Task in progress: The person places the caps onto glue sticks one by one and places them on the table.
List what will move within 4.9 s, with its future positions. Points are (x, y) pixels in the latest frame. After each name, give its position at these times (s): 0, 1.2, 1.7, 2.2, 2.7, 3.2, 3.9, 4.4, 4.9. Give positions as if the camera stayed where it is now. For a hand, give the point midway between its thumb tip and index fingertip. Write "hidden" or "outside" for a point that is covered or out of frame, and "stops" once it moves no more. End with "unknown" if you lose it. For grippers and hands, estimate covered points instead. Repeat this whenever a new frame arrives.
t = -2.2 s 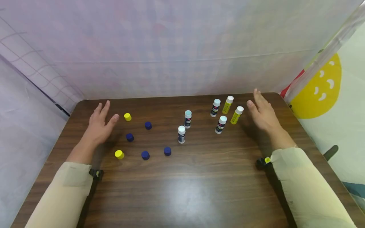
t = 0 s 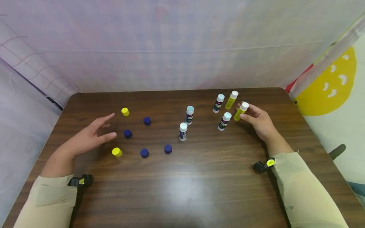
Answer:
yellow cap: (117, 152) (117, 153) (117, 153) (118, 153) (119, 152) (119, 152) (124, 148) (132, 143) (136, 140)
left hand: (122, 123) (126, 154) (128, 154) (130, 153) (130, 153) (130, 153) (134, 149) (141, 143) (144, 140)

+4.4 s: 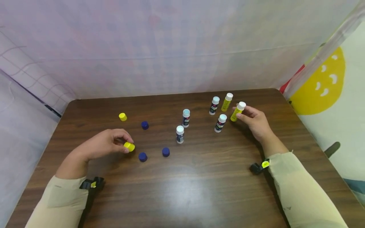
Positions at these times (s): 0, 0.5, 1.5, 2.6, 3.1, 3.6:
yellow glue stick: (238, 111) (238, 111) (239, 108) (232, 110) (223, 112) (211, 114)
yellow cap: (129, 147) (133, 143) (143, 138) (153, 135) (157, 133) (158, 130)
left hand: (138, 147) (142, 144) (150, 139) (161, 135) (164, 134) (165, 131)
right hand: (239, 110) (240, 110) (240, 107) (234, 109) (224, 111) (212, 113)

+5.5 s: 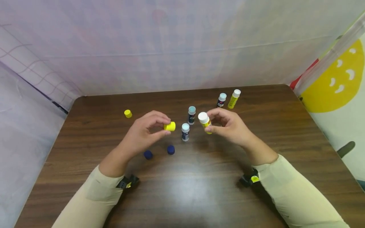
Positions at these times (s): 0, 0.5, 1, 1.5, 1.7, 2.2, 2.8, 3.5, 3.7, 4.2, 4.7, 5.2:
yellow glue stick: (206, 123) (207, 122) (204, 123) (201, 126) (199, 128) (197, 131) (194, 134) (194, 136) (194, 136) (196, 136) stops
yellow cap: (170, 127) (171, 125) (173, 126) (174, 127) (175, 128) (177, 129) (180, 132) (181, 134) stops
left hand: (175, 129) (177, 128) (178, 128) (180, 130) (181, 131) (182, 132) (185, 135) (186, 137) stops
right hand: (210, 124) (211, 123) (209, 126) (205, 129) (204, 131) (201, 133) (199, 136) stops

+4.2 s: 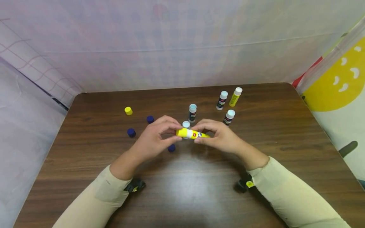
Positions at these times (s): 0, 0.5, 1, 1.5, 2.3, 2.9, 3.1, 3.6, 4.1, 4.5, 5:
yellow glue stick: (196, 134) (198, 134) (197, 134) (197, 135) (197, 136) (197, 136) (197, 136) (198, 135) (197, 134) (199, 126) (214, 104)
yellow cap: (182, 132) (182, 133) (183, 134) (183, 134) (184, 135) (184, 135) (184, 135) (184, 134) (184, 131) (186, 121) (205, 96)
left hand: (187, 135) (187, 135) (188, 136) (188, 136) (189, 137) (189, 136) (189, 136) (190, 136) (190, 132) (192, 123) (182, 113)
right hand: (197, 136) (198, 135) (198, 136) (198, 136) (198, 137) (197, 138) (197, 137) (197, 136) (196, 135) (199, 127) (215, 106)

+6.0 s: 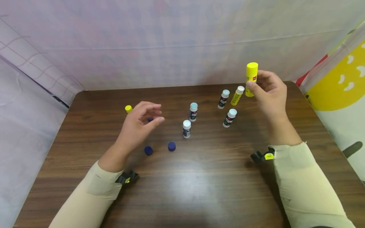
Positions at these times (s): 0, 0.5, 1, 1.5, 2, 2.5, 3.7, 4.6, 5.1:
yellow glue stick: (251, 83) (255, 82) (259, 85) (258, 87) (256, 89) (252, 88) stops
yellow cap: (252, 68) (258, 69) (263, 75) (264, 78) (262, 80) (257, 79) stops
left hand: (168, 113) (163, 112) (159, 110) (158, 112) (152, 113) (150, 112) (145, 116) (145, 125) (144, 128)
right hand: (254, 79) (258, 78) (261, 82) (262, 84) (259, 87) (256, 86) (254, 88) stops

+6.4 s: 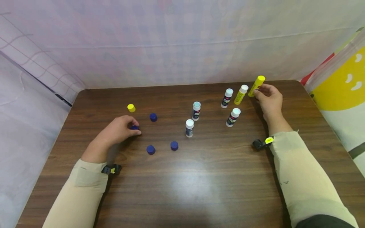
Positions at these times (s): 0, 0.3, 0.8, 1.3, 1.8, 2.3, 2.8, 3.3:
dark blue cap: (135, 129) (135, 129) (135, 128) (135, 127) (137, 126) (137, 123) (138, 122) (138, 120)
left hand: (146, 129) (147, 129) (147, 128) (147, 128) (147, 126) (148, 123) stops
right hand: (259, 88) (260, 89) (261, 90) (259, 91) (256, 95) (253, 99) (248, 103) (239, 112)

